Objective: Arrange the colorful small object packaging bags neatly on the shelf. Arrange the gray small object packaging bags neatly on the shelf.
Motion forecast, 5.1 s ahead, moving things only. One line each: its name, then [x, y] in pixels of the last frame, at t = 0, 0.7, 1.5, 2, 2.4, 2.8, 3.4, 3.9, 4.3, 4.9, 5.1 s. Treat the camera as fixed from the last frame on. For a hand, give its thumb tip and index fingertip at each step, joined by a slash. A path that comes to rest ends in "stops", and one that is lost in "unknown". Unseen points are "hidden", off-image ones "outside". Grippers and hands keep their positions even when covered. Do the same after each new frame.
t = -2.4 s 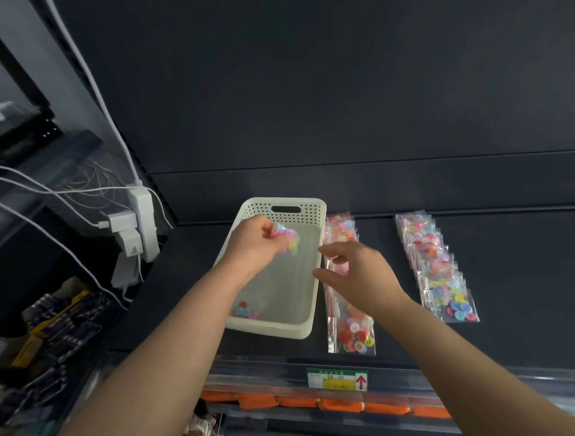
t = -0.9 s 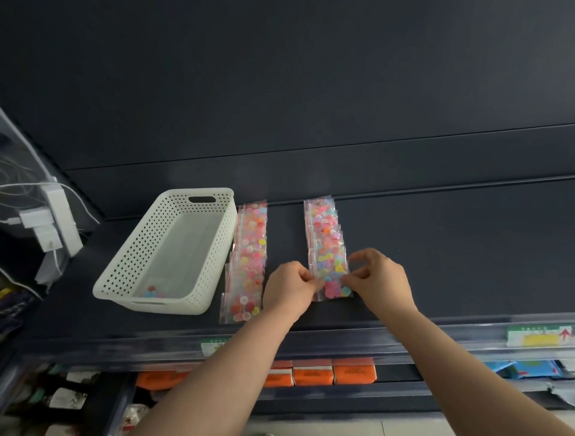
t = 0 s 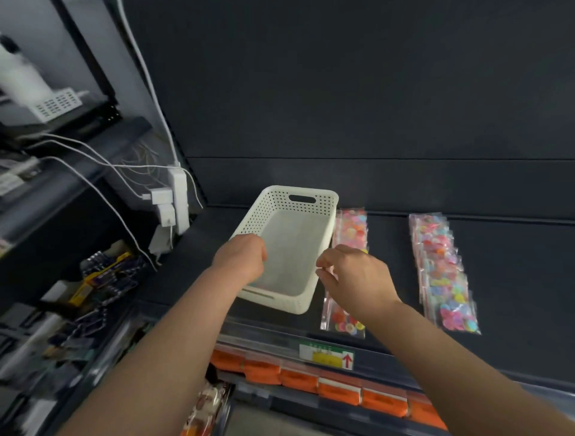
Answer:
clear bag of colorful buttons: hidden [275, 235] [456, 314] [460, 337] [455, 333] [448, 332] stops
white perforated plastic basket: [286, 248] [286, 248] [286, 248] [286, 248] [286, 248] [286, 248] [271, 247] [314, 230] outside hidden hidden
left hand: [253, 265]/[262, 258] [276, 226]/[272, 226] [438, 318]/[434, 303] [444, 330]/[423, 304] [441, 322]/[426, 299] [403, 277]/[394, 264] [219, 244]/[219, 245] [251, 229]/[266, 231] [466, 261]/[473, 273] outside outside
right hand: [319, 264]/[315, 259] [301, 252]/[304, 236] [465, 296]/[461, 304] [474, 322]/[489, 311] [471, 317]/[475, 318] [438, 284]/[432, 260] [295, 259]/[307, 267] [374, 261]/[367, 270] outside unknown

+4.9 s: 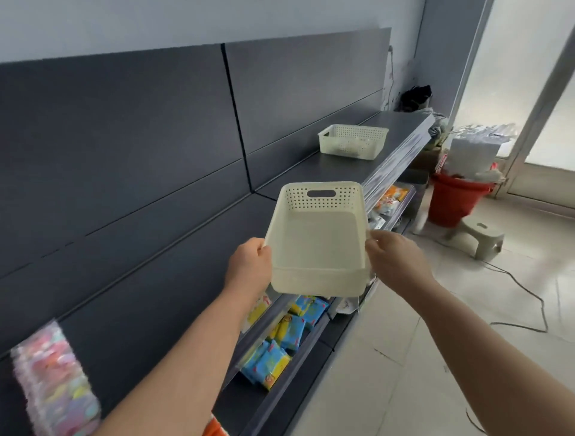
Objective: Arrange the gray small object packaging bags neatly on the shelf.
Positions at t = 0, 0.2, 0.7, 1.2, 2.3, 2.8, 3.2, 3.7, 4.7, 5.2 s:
white perforated plastic basket: [319, 239] [333, 212] [322, 174] [313, 179] [309, 182] stops
white perforated plastic basket: [353, 141] [353, 141] [353, 141] [353, 141] [359, 139] [363, 131] [351, 122] [338, 171] [257, 219] [254, 218]
left hand: [263, 248]/[269, 255] [286, 215]/[291, 222] [290, 170]/[298, 174] [312, 150]/[308, 146] [355, 139]/[352, 140] [357, 133]/[353, 129] [358, 122]/[349, 114] [358, 169]/[359, 157] [258, 225]/[237, 224] [244, 221]/[233, 220]
right hand: [374, 238]/[365, 245] [381, 206]/[371, 213] [353, 165]/[343, 168] [357, 155]/[358, 165] [377, 129]/[376, 124] [387, 117]/[377, 115] [377, 108]/[368, 110] [350, 147]/[342, 151] [286, 193]/[273, 193] [269, 198]/[258, 189]

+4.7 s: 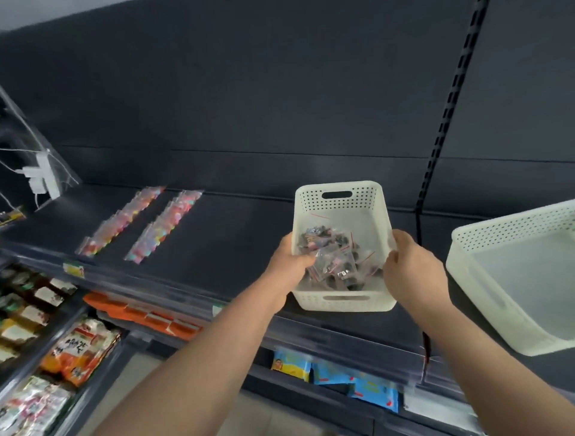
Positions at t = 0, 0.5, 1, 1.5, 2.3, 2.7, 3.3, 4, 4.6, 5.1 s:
white perforated plastic basket: [343, 247] [345, 242] [362, 249] stops
clear bag of gray metal parts: hidden hidden hidden [304, 214] [240, 213] [259, 214] [270, 205] stops
left hand: [315, 255]/[305, 232] [310, 236]/[312, 225] [329, 237]/[333, 225] [299, 201]/[302, 203] [228, 209]/[232, 208] [246, 213]/[244, 208] [265, 200]/[256, 198] [321, 222]/[318, 212] [341, 208]/[354, 210] [302, 180]/[311, 186]
right hand: [401, 255]/[390, 238] [375, 239]/[380, 216] [372, 253]/[377, 232] [355, 225]/[356, 203] [240, 208]/[240, 205] [262, 214]/[272, 208] [276, 199]/[286, 193] [374, 250]/[367, 243] [380, 248]/[376, 247] [340, 208]/[337, 197]

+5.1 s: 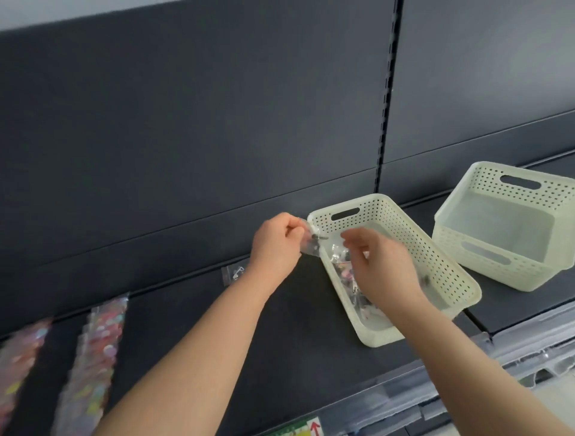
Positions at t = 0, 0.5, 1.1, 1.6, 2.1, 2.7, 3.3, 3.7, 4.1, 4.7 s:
clear bag of gray metal parts: [312, 241] [239, 296] [241, 300] [241, 277] stops
clear bag of gray metal parts: hidden hidden hidden hidden hidden hidden [355, 242] [278, 253] [234, 297] [240, 288]
left hand: [294, 228]/[307, 230] [223, 290]/[232, 286] [228, 304]/[228, 297] [230, 277]/[221, 276] [233, 269]/[238, 268] [350, 248]/[357, 246] [341, 228]/[346, 235] [257, 254]/[269, 253] [210, 298]/[222, 300] [224, 290]/[229, 298]
right hand: [356, 241]/[342, 231] [248, 286]/[242, 294] [250, 297]/[255, 281] [245, 268]/[261, 252] [282, 254]/[275, 252] [408, 253]/[394, 248] [407, 255]/[393, 251] [293, 250]/[286, 248] [244, 319]/[239, 300] [247, 282]/[254, 272]

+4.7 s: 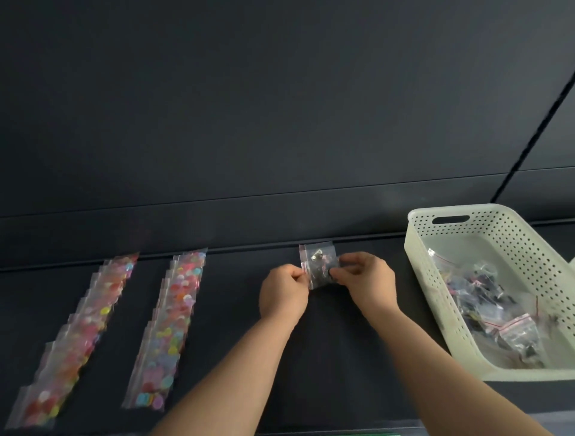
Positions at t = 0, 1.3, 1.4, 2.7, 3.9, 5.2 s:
clear bag of gray metal parts: hidden hidden hidden [342, 289] [333, 278] [333, 278]
left hand: [304, 271]/[309, 280] [484, 279]/[490, 276] [505, 294]/[508, 291] [325, 283]/[327, 287] [321, 266]/[320, 263] [494, 243]/[490, 250]
right hand: [331, 270]/[339, 260] [573, 288]/[542, 280] outside/[548, 286] [355, 283]/[350, 285] [363, 266]/[356, 260] outside/[542, 272]

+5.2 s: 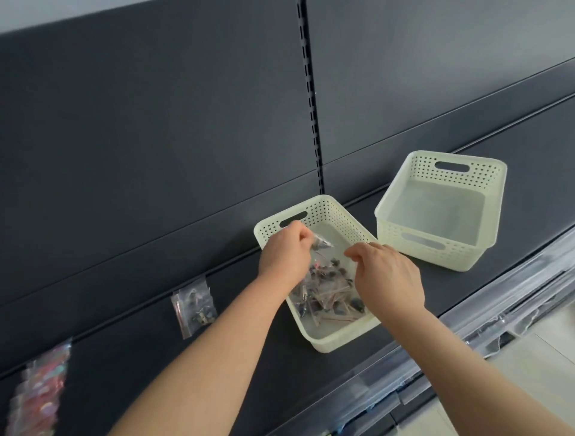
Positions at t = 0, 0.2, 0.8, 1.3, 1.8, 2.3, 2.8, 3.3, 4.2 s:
clear bag of gray metal parts: [319, 243] [294, 244] [197, 306] [181, 331] [190, 334] [199, 330] stops
left hand: [308, 233]/[310, 238] [282, 236]/[292, 240] [191, 300]/[194, 301] [169, 318]/[173, 318] [173, 334]/[177, 333] [182, 328]/[183, 334] [170, 325]/[168, 324] [256, 282]/[260, 276] [294, 246]/[300, 258]
right hand: [368, 256]/[346, 243] [325, 250]/[321, 227] [196, 298]/[212, 270] [198, 320]/[198, 309] [200, 326]/[203, 311] [207, 319]/[218, 298] [218, 305]/[214, 303] [319, 259]/[311, 254] [355, 250]/[339, 242]

